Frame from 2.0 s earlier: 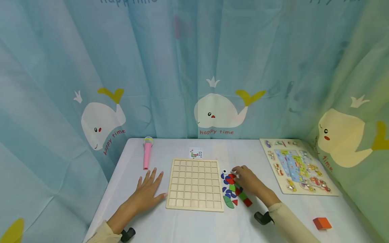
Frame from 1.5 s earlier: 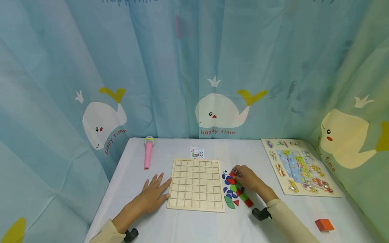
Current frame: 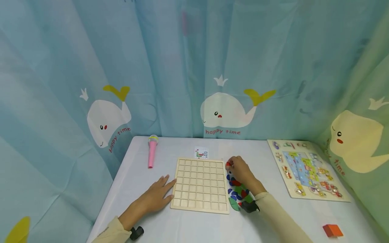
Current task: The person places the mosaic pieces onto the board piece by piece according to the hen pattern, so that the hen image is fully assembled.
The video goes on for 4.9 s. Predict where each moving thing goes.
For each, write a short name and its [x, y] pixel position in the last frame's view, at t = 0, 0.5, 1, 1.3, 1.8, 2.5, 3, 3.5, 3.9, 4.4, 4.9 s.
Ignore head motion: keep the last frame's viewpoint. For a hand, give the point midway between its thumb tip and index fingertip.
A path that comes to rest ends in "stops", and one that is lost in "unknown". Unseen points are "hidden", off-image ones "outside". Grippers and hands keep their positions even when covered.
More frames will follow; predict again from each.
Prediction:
red quarter-circle mosaic piece: [229, 164] [199, 165] [189, 166] stops
right hand: [235, 166] [205, 167] [195, 170] [194, 170] [193, 171] [215, 168] [246, 180] [259, 186] [258, 186] [259, 193] [256, 194]

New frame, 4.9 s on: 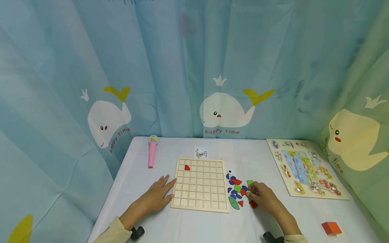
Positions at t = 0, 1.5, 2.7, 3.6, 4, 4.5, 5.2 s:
red triangle mosaic piece: [241, 203] [242, 203] [190, 170] [181, 173] stops
right hand: [255, 192] [250, 207] [198, 173] [188, 174] [188, 174] [189, 173] [221, 166]

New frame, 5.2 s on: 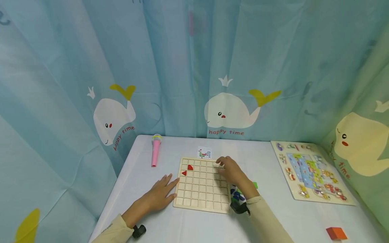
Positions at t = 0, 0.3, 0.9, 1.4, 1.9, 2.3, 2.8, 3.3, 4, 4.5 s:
white eye mosaic piece: [233, 173] [233, 173] [234, 170] [233, 169] [214, 166] [196, 173] [192, 173] stops
right hand: [224, 167] [241, 171] [241, 171] [240, 169] [222, 167] [204, 174] [200, 174] [197, 175] [197, 174] [218, 171]

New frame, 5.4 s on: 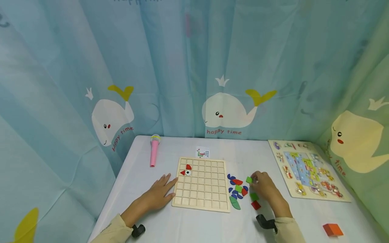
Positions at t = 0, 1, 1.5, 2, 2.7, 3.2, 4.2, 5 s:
light green square mosaic piece: [249, 180] [241, 173] [216, 170] [192, 177] [188, 179] stops
light green square mosaic piece: [253, 196] [253, 196] [253, 196] [253, 196] [253, 196] [253, 196] [253, 187] [251, 180]
right hand: [259, 182] [249, 174] [224, 171] [200, 178] [195, 181] [205, 182] [260, 189] [258, 182]

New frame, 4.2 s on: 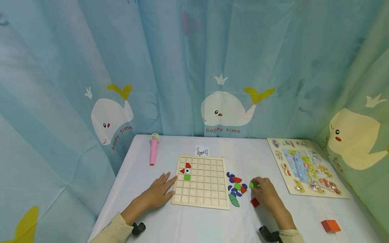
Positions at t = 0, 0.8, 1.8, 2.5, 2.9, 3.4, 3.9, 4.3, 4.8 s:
light green square mosaic piece: [252, 185] [250, 178] [189, 181] [186, 184] stops
right hand: [259, 186] [257, 180] [197, 183] [193, 186] [195, 186] [229, 195] [242, 204] [241, 208] [239, 209]

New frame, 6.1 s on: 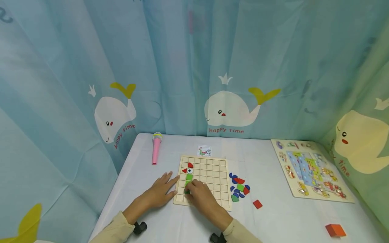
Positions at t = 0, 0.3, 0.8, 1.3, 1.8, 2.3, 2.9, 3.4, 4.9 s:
dark green quarter-circle mosaic piece: [235, 198] [235, 198] [235, 198] [235, 199] [235, 199] [235, 202] [241, 203] stops
light green square mosaic piece: [240, 187] [240, 187] [240, 187] [240, 187] [240, 187] [240, 187] [240, 187] [241, 188] [199, 190]
right hand: [193, 194] [194, 193] [195, 192] [217, 193] [242, 202] [240, 203] [246, 204] [249, 189] [208, 192]

